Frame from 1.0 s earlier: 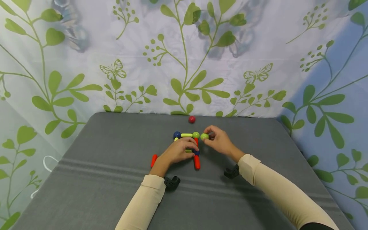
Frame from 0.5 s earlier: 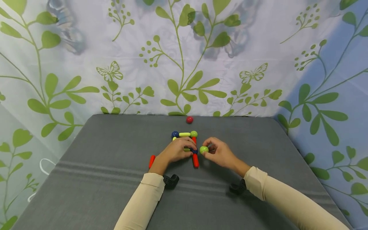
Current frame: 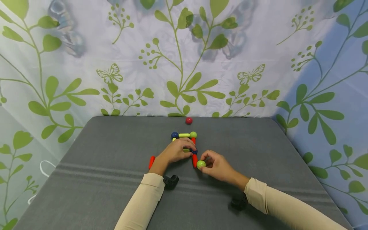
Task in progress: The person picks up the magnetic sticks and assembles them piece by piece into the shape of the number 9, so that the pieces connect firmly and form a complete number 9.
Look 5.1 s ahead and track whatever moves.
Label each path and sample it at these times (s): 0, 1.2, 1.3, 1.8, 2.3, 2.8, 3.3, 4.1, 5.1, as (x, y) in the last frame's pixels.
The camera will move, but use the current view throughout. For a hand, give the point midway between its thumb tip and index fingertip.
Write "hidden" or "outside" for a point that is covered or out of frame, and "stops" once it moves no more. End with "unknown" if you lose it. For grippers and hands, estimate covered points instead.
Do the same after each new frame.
green magnetic ball: (201, 165) (197, 171) stops
left hand: (196, 153) (196, 153) (196, 153) (196, 153) (196, 152) (196, 152) (196, 159) (195, 163) (197, 163)
right hand: (203, 166) (199, 173) (198, 173) (197, 174) (194, 173) (194, 176) stops

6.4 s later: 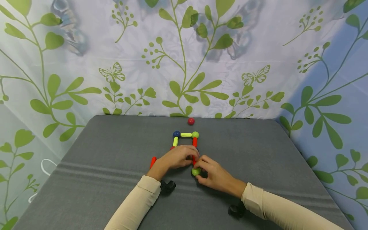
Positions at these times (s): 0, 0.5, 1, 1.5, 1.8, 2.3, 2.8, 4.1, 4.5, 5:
red magnetic stick: (153, 163) (153, 163) (153, 163) (153, 163) (153, 165) (154, 165) (160, 165) (182, 170) stops
left hand: (198, 163) (198, 163) (192, 158) (163, 158) (156, 165) (159, 168) (165, 168) (187, 173) stops

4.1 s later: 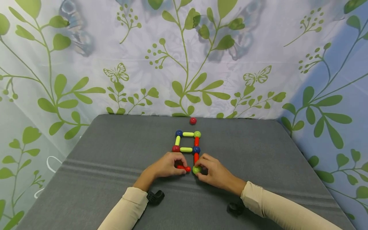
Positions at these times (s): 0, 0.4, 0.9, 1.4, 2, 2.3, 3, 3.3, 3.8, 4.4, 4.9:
left hand: (189, 171) (190, 172) (190, 172) (190, 171) (190, 167) (190, 168) (189, 168) (182, 147) (190, 121) (196, 119) (198, 122)

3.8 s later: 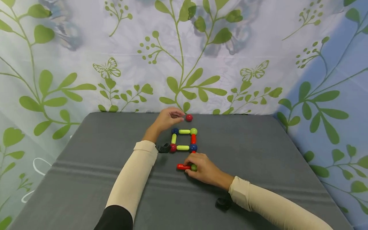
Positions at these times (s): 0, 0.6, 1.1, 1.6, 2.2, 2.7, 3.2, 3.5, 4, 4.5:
red magnetic ball: (189, 118) (189, 118) (191, 117) (188, 118) (169, 133) (170, 161) (173, 168) (173, 169) stops
left hand: (186, 118) (192, 116) (194, 119) (190, 119) (169, 136) (170, 162) (174, 168) (174, 169) (175, 171) (177, 171)

